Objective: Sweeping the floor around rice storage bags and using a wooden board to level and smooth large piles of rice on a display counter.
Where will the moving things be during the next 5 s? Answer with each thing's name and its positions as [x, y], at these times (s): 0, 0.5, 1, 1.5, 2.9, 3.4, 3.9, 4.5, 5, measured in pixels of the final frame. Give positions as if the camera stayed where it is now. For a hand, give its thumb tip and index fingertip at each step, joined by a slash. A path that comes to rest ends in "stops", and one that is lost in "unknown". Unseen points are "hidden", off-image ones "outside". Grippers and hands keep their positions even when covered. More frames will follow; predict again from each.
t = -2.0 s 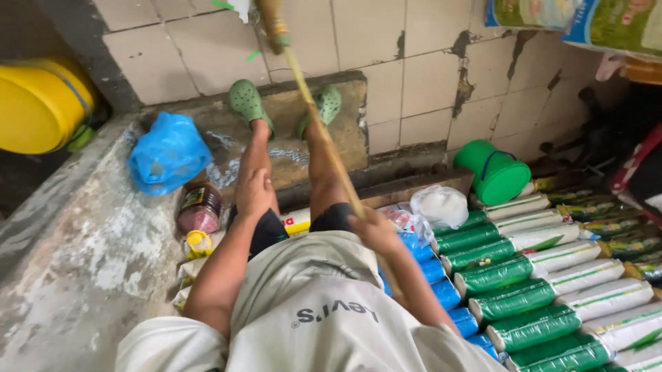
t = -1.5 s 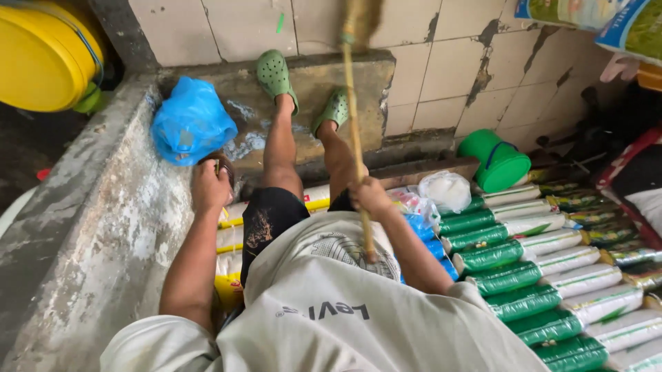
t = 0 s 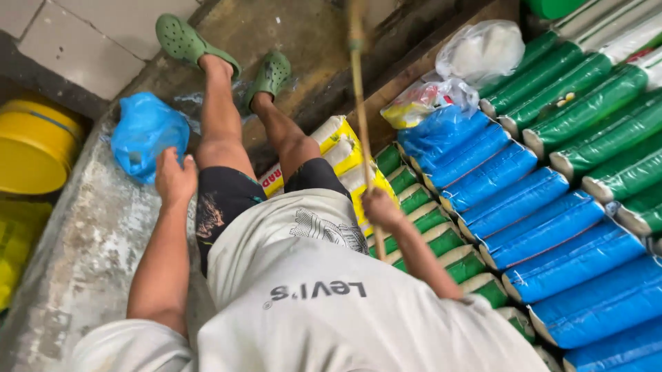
straw broom with wooden handle: [362, 119] [346, 168] [320, 132] [292, 109] [291, 94] [308, 87] [262, 55] outside outside
left hand: [188, 157]/[175, 149] [186, 139]/[180, 137] [156, 163]/[147, 162] [138, 151]/[129, 150] [117, 147]/[107, 147] [123, 178]/[126, 176] [157, 230]/[158, 229] [185, 229]/[189, 229] [173, 226]/[181, 223]
right hand: [367, 196]/[369, 201] [373, 239]/[380, 244] [353, 199]/[357, 205] [338, 190]/[332, 178] [379, 281]/[380, 263] [478, 157]/[505, 164] [435, 90]/[476, 89] outside outside

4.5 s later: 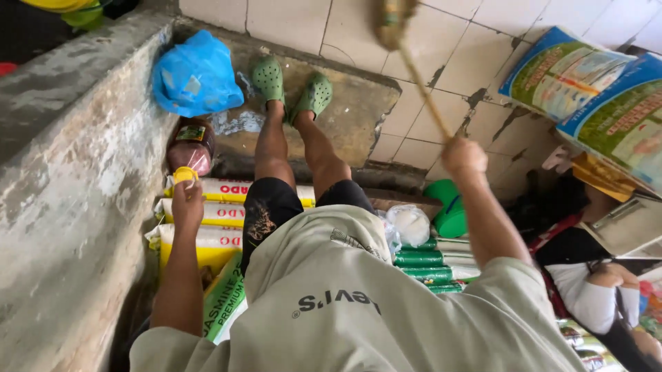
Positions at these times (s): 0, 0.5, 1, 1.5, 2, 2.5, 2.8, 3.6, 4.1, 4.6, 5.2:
straw broom with wooden handle: [424, 91] [510, 20] [325, 40] outside outside [233, 22] outside [329, 159] [315, 142] [310, 71] [347, 54]
left hand: [198, 182]/[193, 183] [198, 173]/[195, 174] [188, 179]/[183, 178] [223, 185]/[217, 185] [287, 197]/[284, 198] [272, 188]/[270, 187] [297, 151]/[295, 151] [392, 114]/[392, 112] [386, 134]/[394, 129] [327, 22]/[333, 14] [363, 2]/outside
right hand: [450, 144]/[454, 151] [552, 81]/[557, 89] [392, 95]/[411, 98] outside outside [341, 44]/[354, 52] outside [383, 84]/[400, 69] [375, 102]/[385, 86] [354, 52]/[379, 51] [375, 7]/[384, 7]

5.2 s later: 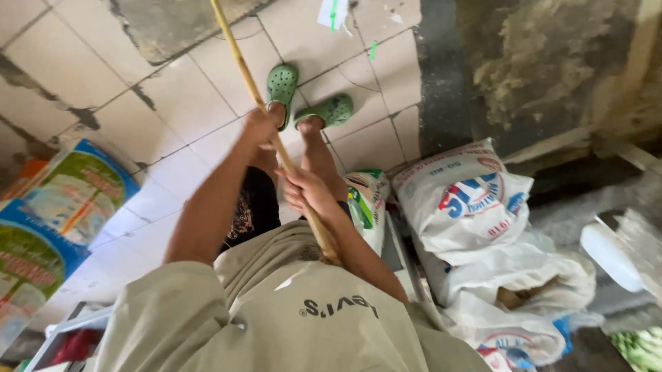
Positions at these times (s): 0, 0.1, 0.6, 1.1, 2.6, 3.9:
straw broom with wooden handle: [253, 91] [286, 96] [242, 140] [298, 127] [438, 94] [455, 145]
left hand: [276, 121]/[272, 124] [318, 149]/[316, 148] [271, 182]/[262, 175] [338, 145]/[330, 147] [268, 201]/[260, 193] [270, 167]/[261, 162]
right hand: [287, 171]/[281, 175] [332, 205]/[325, 201] [320, 276]/[327, 284] [361, 195]/[354, 204] [509, 181]/[516, 181] [525, 259]/[520, 260]

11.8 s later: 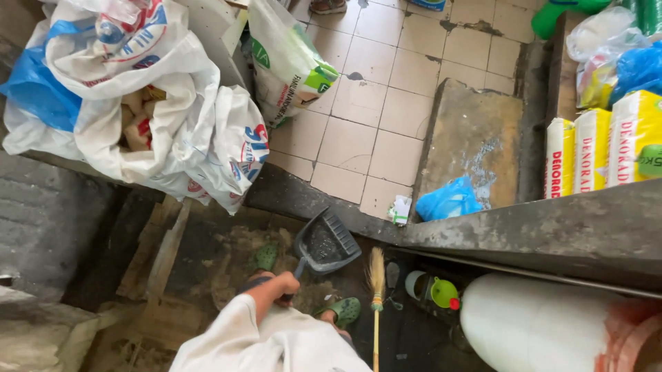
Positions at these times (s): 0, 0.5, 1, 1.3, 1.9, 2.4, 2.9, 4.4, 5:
straw broom with wooden handle: hidden hidden [366, 302] [374, 285] [411, 290] [413, 285] [406, 262] [402, 261] [400, 265]
dark grey long-handled dustpan: [323, 246] [335, 258] [321, 250] [329, 252] [366, 264] [359, 261] [355, 251] stops
left hand: [300, 297]/[294, 295] [333, 316]/[327, 318] [325, 327]/[326, 329] [335, 323]/[337, 328] [378, 330]/[378, 333] [372, 319]/[371, 322] [372, 322]/[373, 325] stops

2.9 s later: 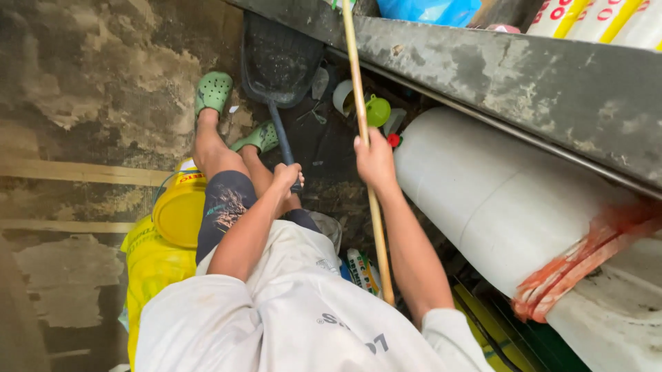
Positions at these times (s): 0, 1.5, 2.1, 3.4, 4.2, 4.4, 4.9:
straw broom with wooden handle: [361, 109] [353, 101] [351, 112] [357, 124] [335, 121] [307, 137] [328, 164]
dark grey long-handled dustpan: [279, 67] [276, 71] [277, 73] [277, 75] [278, 75] [264, 90] [276, 90]
left hand: [300, 169]/[300, 172] [305, 167]/[304, 171] [304, 172]/[302, 173] [303, 166]/[302, 168] [299, 174]/[296, 174] [296, 177]/[293, 177] [273, 196]/[267, 194]
right hand: [358, 139]/[360, 135] [352, 122]/[357, 126] [355, 157]/[358, 159] [359, 179]/[360, 176] [338, 169]/[341, 169] [327, 219]/[330, 220] [341, 259]/[341, 249]

